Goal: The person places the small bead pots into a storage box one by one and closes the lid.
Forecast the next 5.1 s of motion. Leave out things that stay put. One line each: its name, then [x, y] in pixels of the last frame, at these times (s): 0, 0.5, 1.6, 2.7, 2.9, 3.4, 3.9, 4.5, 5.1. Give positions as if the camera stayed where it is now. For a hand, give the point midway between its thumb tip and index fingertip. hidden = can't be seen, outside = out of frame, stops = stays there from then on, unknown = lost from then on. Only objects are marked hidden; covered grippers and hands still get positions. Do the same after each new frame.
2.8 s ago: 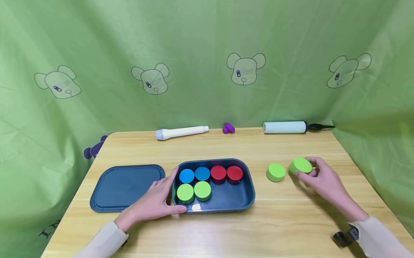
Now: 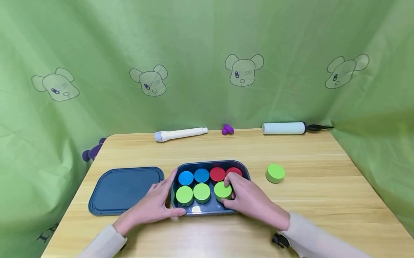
small round green bead pot: [275, 173] [275, 173] hidden [276, 173] [277, 173] [270, 172] [251, 181] [239, 188] [237, 192]
right hand: [234, 192] [232, 196] [264, 172] [283, 172] [284, 171] [278, 171] [259, 180] [248, 191] [249, 196]

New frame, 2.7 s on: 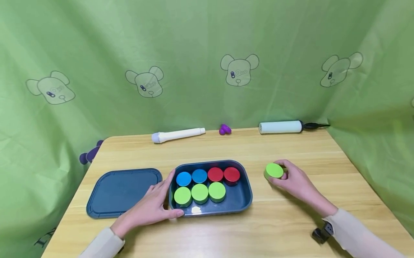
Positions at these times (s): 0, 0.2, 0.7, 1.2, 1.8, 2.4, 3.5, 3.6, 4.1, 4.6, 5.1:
small round green bead pot: [274, 172] [274, 172] [267, 171] [248, 180] [236, 188] [235, 191] stops
left hand: [189, 188] [189, 188] [189, 188] [189, 188] [189, 188] [189, 188] [180, 188] [174, 186] [132, 179] [107, 187] [106, 192]
right hand: [280, 170] [281, 169] [275, 170] [256, 180] [246, 190] [246, 195] [247, 183] stops

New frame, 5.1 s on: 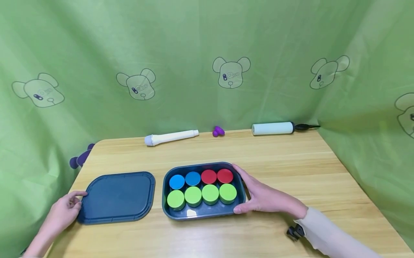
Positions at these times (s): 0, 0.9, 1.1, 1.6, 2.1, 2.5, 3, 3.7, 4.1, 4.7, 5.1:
dark blue storage box lid: [116, 197] [116, 197] [116, 196] [114, 192] [119, 188] [130, 186] [140, 186] [161, 181] [176, 179] [195, 178] [199, 174]
left hand: [97, 196] [96, 191] [94, 191] [91, 191] [96, 187] [106, 184] [113, 182] [132, 179] [146, 177] [164, 174] [169, 175]
right hand: [243, 183] [243, 183] [243, 183] [243, 183] [240, 178] [221, 168] [194, 171] [211, 171] [224, 168] [242, 167] [249, 163]

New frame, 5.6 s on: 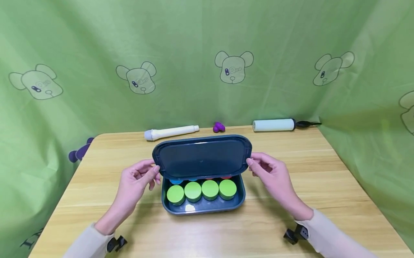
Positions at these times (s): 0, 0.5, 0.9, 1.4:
dark blue storage box lid: [202, 158] [204, 172] [202, 179] [202, 185]
left hand: [171, 165] [172, 165] [180, 176] [181, 182]
right hand: [256, 159] [257, 163] [244, 169] [243, 173]

